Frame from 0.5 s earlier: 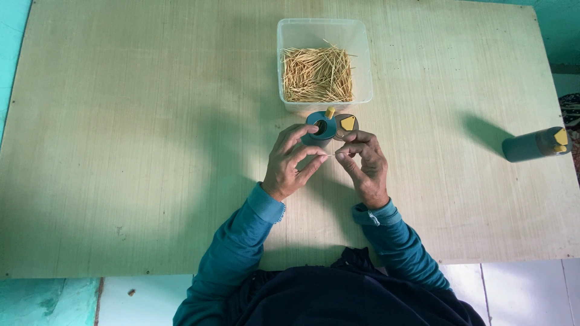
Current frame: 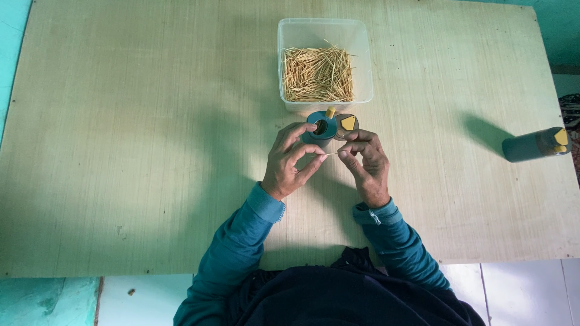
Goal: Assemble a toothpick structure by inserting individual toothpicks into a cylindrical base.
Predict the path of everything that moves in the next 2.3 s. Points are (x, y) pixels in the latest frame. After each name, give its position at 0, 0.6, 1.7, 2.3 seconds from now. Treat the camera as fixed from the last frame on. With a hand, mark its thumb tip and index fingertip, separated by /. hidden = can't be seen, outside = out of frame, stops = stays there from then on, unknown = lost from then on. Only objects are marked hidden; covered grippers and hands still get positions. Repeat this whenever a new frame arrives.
wooden toothpick: (332, 154) (332, 157) (338, 146) (320, 123)
left hand: (323, 157)/(322, 154) (325, 156)/(324, 156) (322, 150)/(320, 147) (307, 134)/(305, 132)
right hand: (342, 152)/(342, 150) (336, 156)/(333, 148) (356, 140)/(356, 138) (324, 117)/(327, 115)

